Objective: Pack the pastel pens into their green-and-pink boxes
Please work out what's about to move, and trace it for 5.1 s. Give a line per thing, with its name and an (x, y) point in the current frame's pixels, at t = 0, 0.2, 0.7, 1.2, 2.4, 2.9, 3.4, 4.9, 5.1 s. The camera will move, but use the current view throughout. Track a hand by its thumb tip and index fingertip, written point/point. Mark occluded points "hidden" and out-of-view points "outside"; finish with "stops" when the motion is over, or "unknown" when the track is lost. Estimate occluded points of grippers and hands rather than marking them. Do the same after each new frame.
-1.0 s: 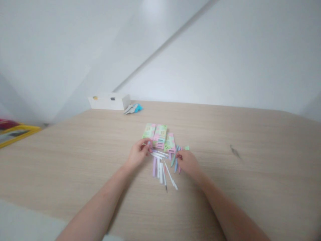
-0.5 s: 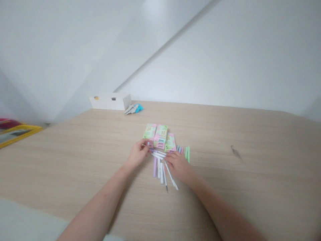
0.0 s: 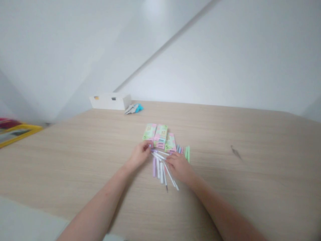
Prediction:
left hand: (150, 148)/(154, 146) (151, 150)/(155, 148) (151, 153)/(157, 151) (151, 154)/(156, 153) (153, 151)/(156, 147) (150, 148)/(151, 146) (147, 149)/(149, 147) (151, 151)/(154, 148) (151, 151)/(154, 148)
right hand: (168, 163)/(164, 163) (169, 163)/(165, 165) (172, 163)/(166, 161) (173, 161)/(166, 157) (169, 161)/(166, 161) (169, 162)/(166, 161) (170, 162)/(166, 160) (167, 163)/(167, 165) (167, 163)/(166, 165)

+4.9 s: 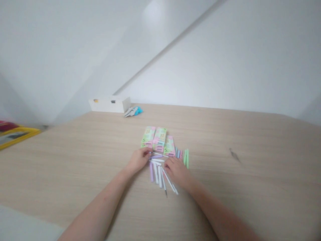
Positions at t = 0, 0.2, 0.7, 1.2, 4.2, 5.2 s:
left hand: (150, 154)/(153, 151) (150, 154)/(153, 152) (151, 154)/(153, 151) (152, 154)/(154, 152) (153, 153)/(155, 151) (156, 156)/(159, 155)
right hand: (166, 167)/(166, 168) (166, 167)/(165, 168) (166, 167)/(164, 168) (166, 167)/(164, 168) (222, 137)/(219, 129) (169, 168)/(168, 169)

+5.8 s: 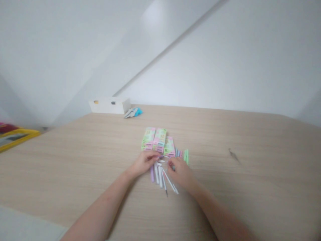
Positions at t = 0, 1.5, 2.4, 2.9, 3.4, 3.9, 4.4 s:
left hand: (158, 158)/(161, 157) (161, 162)/(165, 163) (153, 153)/(155, 152) (150, 152)/(152, 151) stops

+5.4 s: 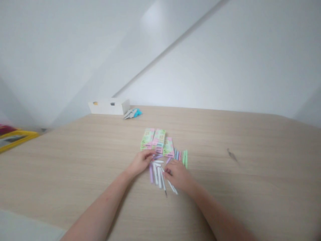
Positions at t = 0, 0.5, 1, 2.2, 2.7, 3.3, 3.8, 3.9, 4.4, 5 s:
thin white pen with dark tip: (164, 183) (164, 183) (165, 183) (164, 179) (165, 177) stops
left hand: (153, 156)/(157, 154) (153, 155)/(156, 154) (154, 156)/(156, 154) (158, 163)/(160, 162) (158, 166)/(162, 163) (158, 167)/(162, 163) (157, 167)/(162, 163) (157, 166)/(161, 163) (152, 161)/(154, 156) (153, 162)/(157, 159)
right hand: (165, 174)/(167, 174) (165, 175)/(164, 173) (164, 176)/(163, 174) (164, 177)/(165, 176) (166, 171)/(168, 175) (168, 170)/(169, 173) (167, 170)/(168, 172) (167, 170)/(168, 173) (169, 166)/(169, 169) (173, 165)/(171, 164)

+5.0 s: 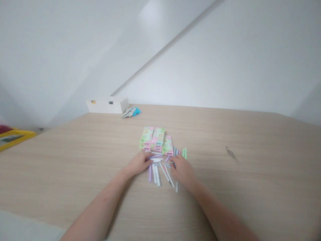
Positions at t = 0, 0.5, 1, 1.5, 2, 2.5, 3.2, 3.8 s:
right hand: (173, 163)/(170, 162) (172, 163)/(170, 164) (166, 169)/(168, 172) (173, 160)/(172, 162) (171, 162)/(169, 160) (172, 164)/(171, 164) (172, 163)/(177, 150) (165, 166)/(166, 156)

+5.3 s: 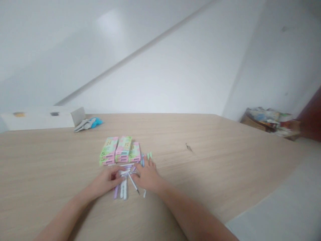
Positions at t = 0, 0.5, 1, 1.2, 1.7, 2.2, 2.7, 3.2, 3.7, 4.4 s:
left hand: (125, 177)/(126, 172) (125, 187)/(128, 175) (123, 184)/(125, 176) (123, 184)/(125, 176) (122, 176)/(125, 173) (114, 171)/(118, 167) (111, 173)/(117, 166) (113, 172)/(118, 168) stops
right hand: (132, 175)/(135, 165) (131, 176)/(134, 166) (132, 176)/(134, 166) (134, 175)/(135, 166) (133, 177)/(133, 176) (135, 175)/(133, 173) (133, 177)/(135, 176) (132, 177)/(135, 177) stops

